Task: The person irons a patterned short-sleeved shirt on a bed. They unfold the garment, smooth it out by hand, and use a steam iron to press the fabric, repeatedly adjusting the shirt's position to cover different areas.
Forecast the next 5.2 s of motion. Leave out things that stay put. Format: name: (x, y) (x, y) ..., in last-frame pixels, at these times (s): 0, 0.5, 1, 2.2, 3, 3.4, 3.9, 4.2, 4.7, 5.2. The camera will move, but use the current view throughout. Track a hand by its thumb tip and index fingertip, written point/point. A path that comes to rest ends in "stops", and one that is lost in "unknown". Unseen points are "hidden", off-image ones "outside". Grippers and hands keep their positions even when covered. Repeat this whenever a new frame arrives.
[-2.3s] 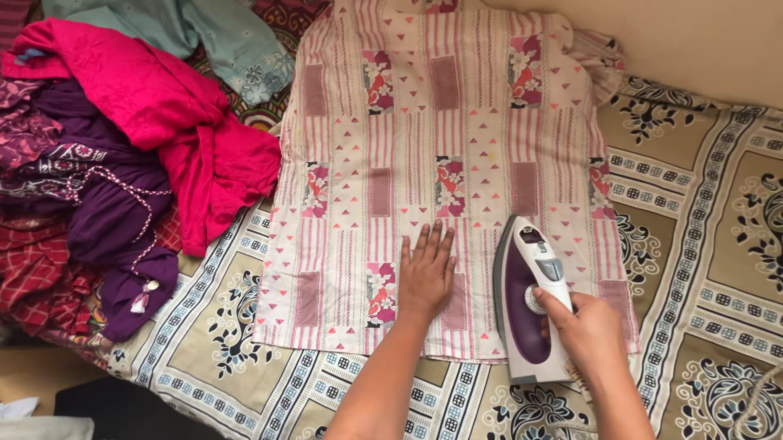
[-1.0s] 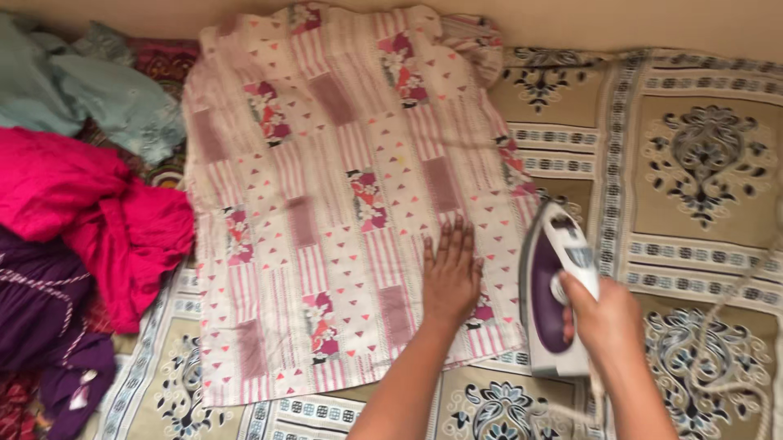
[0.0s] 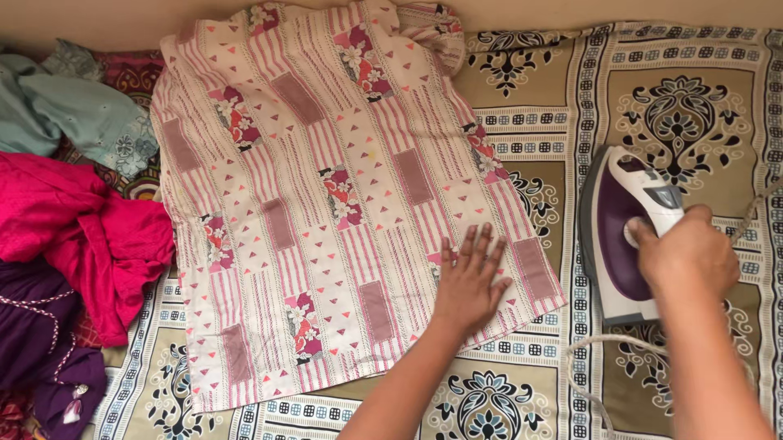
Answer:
purple and white steam iron: (630, 235) (632, 233) (629, 233) (246, 355) (266, 322) (292, 325) (322, 324) (341, 333) (371, 295) (426, 298)
left hand: (511, 277)/(503, 236) (485, 275)/(466, 236) (489, 275)/(471, 235) (242, 336)/(225, 313) (240, 326)/(213, 306) (280, 293)/(263, 270) (299, 292)/(277, 266) (319, 287)/(294, 261) stops
right hand: (631, 228)/(689, 232) (625, 246)/(683, 237) (614, 237)/(667, 237) (211, 367)/(228, 377) (246, 312)/(263, 319) (277, 323)/(288, 335) (314, 314)/(322, 326) (336, 322)/(343, 337) (368, 285)/(376, 301) (427, 289)/(431, 307)

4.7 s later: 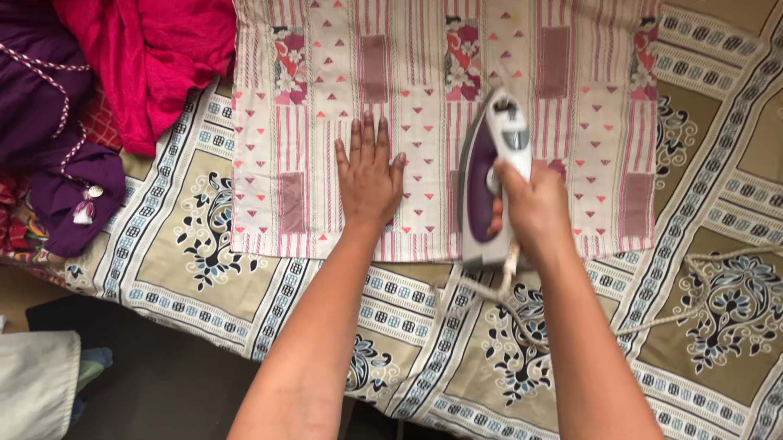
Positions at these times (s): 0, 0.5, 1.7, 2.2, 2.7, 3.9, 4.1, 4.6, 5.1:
purple and white steam iron: (495, 177) (552, 197) (700, 234) (338, 191) (245, 201) (265, 178) (257, 189) (223, 204) (213, 193)
left hand: (402, 158)/(381, 121) (402, 156)/(379, 117) (466, 161)/(450, 119) (250, 181)/(220, 159) (202, 155)/(220, 165) (240, 176)/(240, 163) (209, 183)/(218, 179) (189, 179)/(206, 177) (187, 181)/(205, 180)
right hand: (499, 165)/(496, 186) (559, 188)/(552, 208) (722, 226)/(709, 240) (346, 178)/(353, 193) (236, 186)/(246, 205) (258, 184)/(270, 199) (218, 186)/(226, 202) (198, 196)/(205, 218) (190, 190)/(198, 208)

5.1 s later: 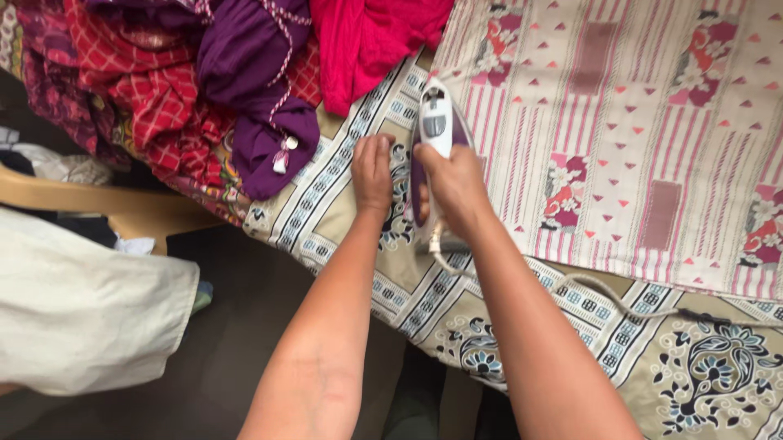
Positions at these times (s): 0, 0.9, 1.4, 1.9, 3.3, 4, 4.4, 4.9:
purple and white steam iron: (440, 159) (431, 179) (425, 158) (497, 181) (474, 268) (524, 217) (594, 236) (641, 230)
left hand: (382, 140)/(392, 142) (381, 140)/(390, 140) (378, 142)/(390, 144) (445, 137)/(441, 111) (366, 122)/(386, 112) (459, 147)/(442, 111) stops
right hand: (419, 152)/(420, 171) (411, 167)/(412, 188) (412, 149)/(415, 171) (500, 164)/(497, 188) (479, 271)/(490, 287) (534, 199)/(523, 223) (612, 222)/(593, 245) (660, 223)/(639, 237)

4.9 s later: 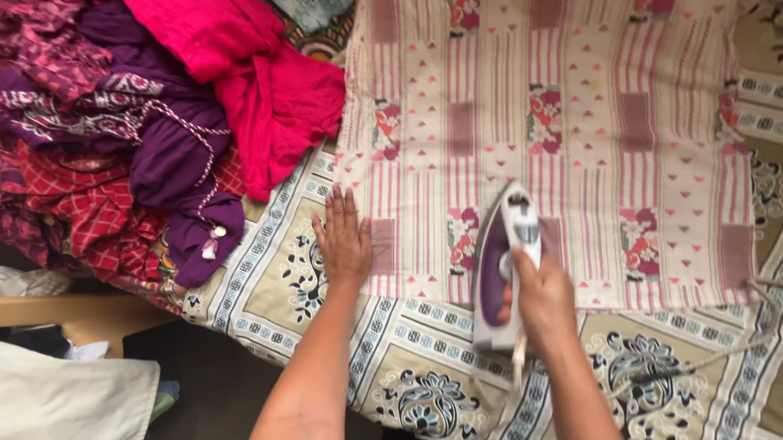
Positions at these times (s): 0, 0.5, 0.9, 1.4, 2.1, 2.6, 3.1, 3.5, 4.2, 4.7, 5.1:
purple and white steam iron: (507, 265) (542, 281) (564, 285) (615, 314) (601, 225) (675, 256) (739, 296) outside (725, 198) (748, 193) (777, 227)
left hand: (366, 218)/(346, 187) (378, 218)/(350, 191) (480, 238)/(461, 203) (482, 239)/(463, 204) (476, 211)/(457, 180) (534, 223)/(520, 186) (557, 232)/(545, 193) (558, 216)/(545, 181) (557, 206)/(542, 167) (552, 205)/(539, 170) (546, 211)/(538, 175)
right hand: (517, 256)/(510, 271) (552, 262)/(541, 284) (573, 262)/(562, 287) (638, 299)/(616, 314) (611, 204)/(597, 226) (705, 242)/(677, 260) (780, 279)/(749, 290) outside/(775, 301) (757, 168)/(730, 188) outside/(757, 181) outside

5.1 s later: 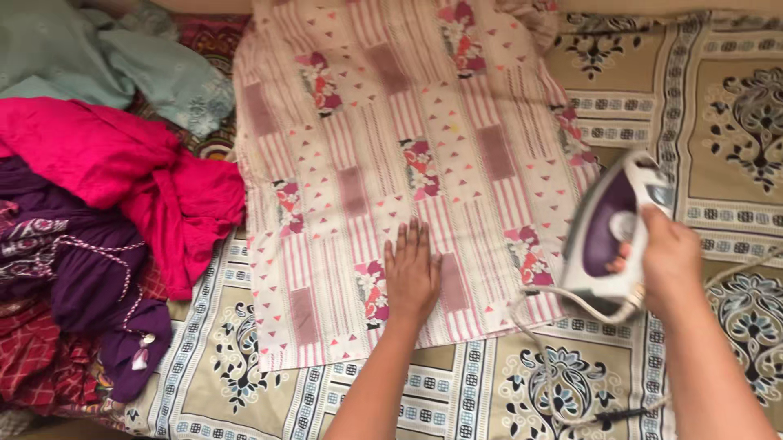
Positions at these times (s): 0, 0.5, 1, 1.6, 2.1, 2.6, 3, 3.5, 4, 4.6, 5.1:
purple and white steam iron: (618, 230) (498, 237) (413, 303) (430, 331) (448, 316) (472, 291) (543, 275) (636, 246) (705, 191) (688, 218) (688, 218)
left hand: (436, 254)/(422, 224) (339, 270)/(327, 245) (327, 283)/(312, 255) (325, 284)/(314, 257) (332, 285)/(317, 265) (397, 286)/(372, 257) (398, 288)/(374, 259) (397, 288)/(372, 258) (390, 279)/(374, 253) (437, 349)/(420, 294) (390, 335)/(401, 301)
right hand: (645, 203)/(630, 220) (517, 259)/(516, 239) (419, 309)/(418, 299) (437, 346)/(436, 336) (444, 337)/(448, 335) (466, 276)/(475, 293) (546, 269)/(550, 284) (646, 238)/(657, 255) (611, 198)/(670, 160) (444, 338)/(447, 275) (563, 298)/(537, 265)

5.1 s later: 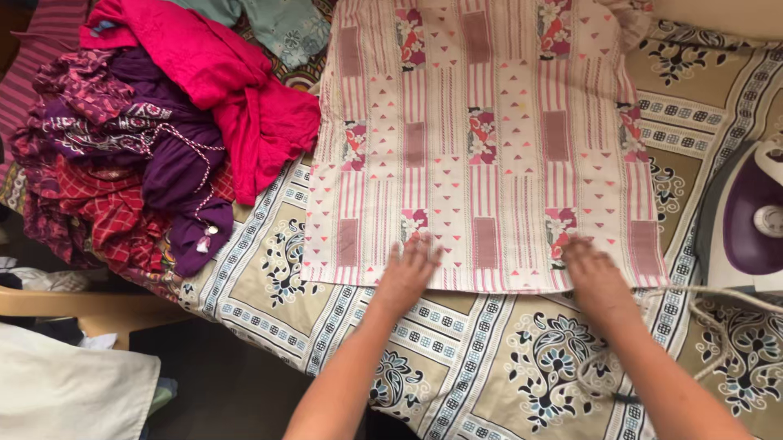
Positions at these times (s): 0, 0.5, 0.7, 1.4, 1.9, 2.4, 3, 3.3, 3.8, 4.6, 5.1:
pink and cream patterned shirt: (481, 141) (487, 192) (488, 194) (474, 200) (469, 190) (471, 189) (467, 134) (467, 131) (482, 137) (491, 128) (484, 133)
left hand: (420, 273)/(438, 245) (391, 257)/(403, 237) (372, 260)/(378, 252) (343, 321)/(353, 318) (423, 246)/(426, 224) (442, 233)/(438, 199) (438, 221)/(443, 205) (370, 151)/(357, 124) (365, 112)/(347, 110) (453, 170)/(456, 155) (448, 157)/(440, 127)
right hand: (585, 277)/(568, 244) (590, 268)/(579, 255) (586, 271)/(574, 263) (599, 363)/(586, 364) (481, 235)/(473, 220) (472, 214)/(482, 178) (455, 210)/(460, 178) (551, 143)/(567, 120) (594, 79)/(606, 77) (476, 205)/(483, 179) (609, 207)/(654, 206)

